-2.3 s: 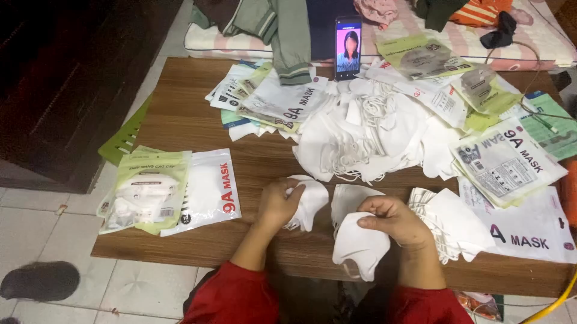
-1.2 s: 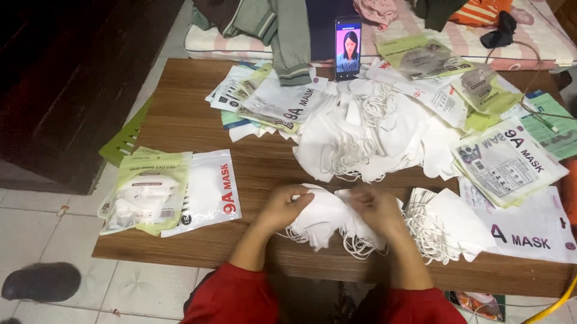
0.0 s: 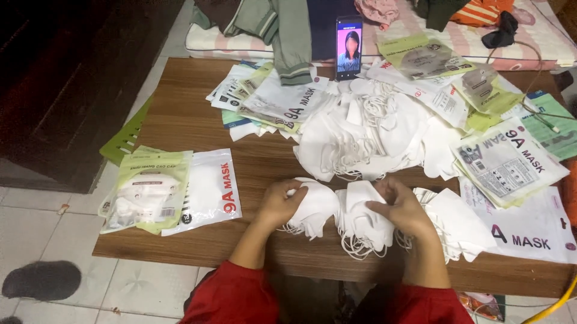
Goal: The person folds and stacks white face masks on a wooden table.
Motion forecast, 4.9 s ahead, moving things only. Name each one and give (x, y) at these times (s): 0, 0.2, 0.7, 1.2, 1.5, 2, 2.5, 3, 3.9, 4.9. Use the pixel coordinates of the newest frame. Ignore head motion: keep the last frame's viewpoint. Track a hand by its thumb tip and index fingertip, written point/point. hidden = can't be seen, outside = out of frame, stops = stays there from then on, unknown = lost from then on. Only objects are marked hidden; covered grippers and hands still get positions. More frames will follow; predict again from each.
stack of white face masks: (314, 206) (312, 207) (312, 212) (318, 215) (318, 207) (321, 210) (320, 210) (316, 208) (319, 217) (320, 208)
white face mask: (364, 207) (356, 205) (328, 220) (327, 218) hidden hidden hidden hidden hidden hidden
white face mask: hidden hidden hidden hidden hidden hidden (364, 212) (372, 199) (328, 216) hidden
left hand: (307, 189)/(307, 189) (307, 188)/(308, 189) (312, 191)/(318, 193) (319, 196)/(318, 197) (308, 186)/(308, 186) (311, 189)/(312, 189) (312, 189)/(312, 190) (308, 186)/(308, 187) (322, 197)/(320, 194) (309, 189)/(309, 187)
right hand: (369, 205)/(375, 190) (357, 209)/(360, 192) (326, 220)/(331, 209) (321, 221)/(327, 209) (369, 212)/(370, 193) (369, 213)/(375, 192) (369, 211)/(374, 196) (384, 190)/(388, 182) (328, 208)/(332, 201) (377, 200)/(379, 188)

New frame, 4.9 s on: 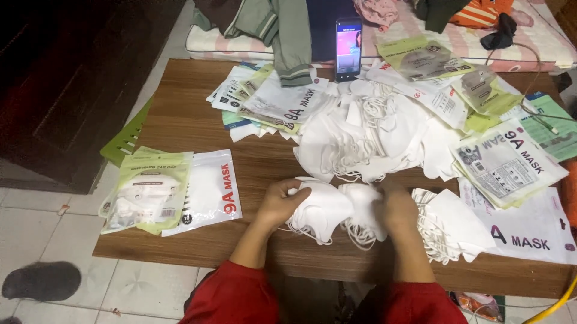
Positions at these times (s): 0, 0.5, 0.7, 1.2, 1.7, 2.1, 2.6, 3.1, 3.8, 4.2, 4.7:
stack of white face masks: (320, 209) (320, 209) (320, 209) (320, 209) (321, 211) (320, 211) (315, 213) (322, 221) (317, 203) (321, 199) (315, 207)
white face mask: hidden hidden hidden (366, 201) (367, 200) (367, 204) (355, 210) (331, 220) hidden hidden hidden
left hand: (309, 190)/(309, 188) (309, 190)/(308, 188) (309, 189)/(308, 187) (310, 191)/(309, 188) (312, 192)/(311, 191) (309, 193)/(309, 191) (312, 192)/(320, 190) (322, 199)/(317, 196) (309, 183)/(306, 181) (301, 178)/(305, 174) (304, 185)/(306, 181)
right hand: (377, 201)/(379, 189) (386, 189)/(389, 186) (387, 195)/(390, 185) (373, 205)/(377, 192) (373, 205)/(380, 193) (370, 202)/(379, 190) (352, 202)/(355, 191) (328, 207)/(331, 203) (365, 196)/(374, 175) (376, 197)/(376, 182) (385, 188)/(384, 182)

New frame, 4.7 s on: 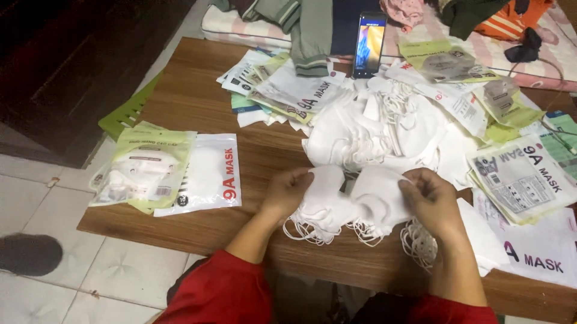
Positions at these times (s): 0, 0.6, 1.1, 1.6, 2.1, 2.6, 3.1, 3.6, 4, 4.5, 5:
stack of white face masks: (323, 201) (322, 213) (329, 210) (330, 198) (328, 199) (326, 199) (325, 198) (320, 198) (320, 212) (327, 212) (331, 209)
white face mask: (380, 196) (343, 208) (338, 206) hidden hidden hidden hidden hidden hidden hidden hidden
white face mask: hidden hidden hidden hidden hidden (374, 200) (375, 201) (386, 182) (347, 198) (341, 205) (338, 204)
left hand: (314, 175)/(316, 172) (328, 187)/(332, 183) (326, 187)/(332, 177) (314, 184)/(316, 166) (316, 181)/(318, 171) (312, 180)/(315, 174) (310, 179)/(315, 173) (304, 176)/(309, 171) (322, 181)/(331, 181) (320, 177)/(329, 179) (326, 192)/(326, 161)
right hand: (401, 188)/(401, 181) (356, 193)/(355, 189) (344, 208)/(348, 185) (379, 194)/(383, 182) (377, 206)/(391, 180) (381, 196)/(387, 180) (386, 190)/(389, 182) (411, 173)/(417, 162) (368, 183)/(370, 176) (353, 190)/(357, 181) (347, 192)/(350, 182)

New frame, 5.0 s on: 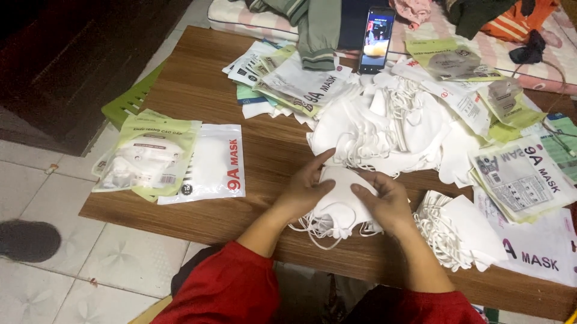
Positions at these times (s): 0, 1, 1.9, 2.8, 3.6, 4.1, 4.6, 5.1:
stack of white face masks: (337, 202) (334, 195) (332, 195) (331, 196) (333, 196) (327, 195) (332, 206) (333, 199)
white face mask: hidden (378, 204) (383, 187) (347, 193) hidden hidden hidden hidden
white face mask: hidden hidden hidden hidden (376, 201) (391, 180) (350, 200) hidden
left hand: (334, 185)/(333, 155) (324, 174)/(330, 167) (325, 175)/(330, 169) (329, 171)/(330, 170) (326, 169)/(326, 170) (319, 168)/(320, 169) (333, 172)/(336, 177) (331, 172)/(335, 173)
right hand: (353, 186)/(356, 177) (387, 192)/(389, 184) (400, 178)/(406, 174) (385, 183)/(388, 176) (383, 199)/(387, 188) (398, 182)/(406, 175) (348, 196)/(354, 191) (371, 188)/(380, 180)

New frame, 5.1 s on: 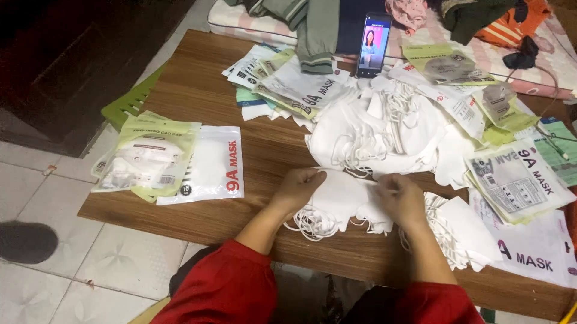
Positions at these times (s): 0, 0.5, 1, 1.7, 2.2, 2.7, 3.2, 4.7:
white face mask: hidden (374, 205) (393, 173) (346, 203) hidden hidden hidden hidden
right hand: (369, 190)/(378, 182) (380, 199)/(384, 188) (409, 175)/(417, 172) (356, 191)/(358, 188) (374, 196)/(380, 187) (378, 202)/(385, 190) (381, 202)/(383, 197) (371, 185)/(377, 180)

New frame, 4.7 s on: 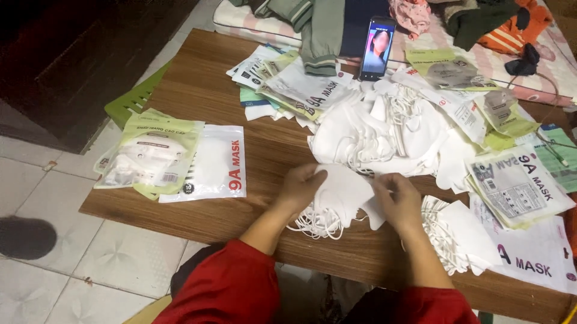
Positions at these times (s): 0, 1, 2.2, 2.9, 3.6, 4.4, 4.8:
stack of white face masks: (337, 196) (334, 196) (342, 199) (313, 164) (324, 184) (324, 191) (321, 190)
white face mask: (375, 209) (377, 199) (349, 196) hidden hidden hidden hidden
small bunch of white face masks: hidden hidden hidden (322, 202) (375, 208) (379, 212) (379, 212)
white face mask: hidden hidden hidden hidden hidden (376, 198) (362, 195)
left hand: (328, 173)/(328, 171) (325, 171)/(327, 170) (336, 183)/(339, 160) (293, 140)/(300, 141) (318, 160)/(320, 162) (327, 173)/(326, 173) (334, 174)/(329, 173)
right hand: (373, 186)/(379, 181) (387, 192)/(391, 188) (346, 187)/(362, 167) (309, 224)/(317, 221) (381, 216)/(382, 212) (389, 196)/(390, 184) (378, 191)/(381, 183)

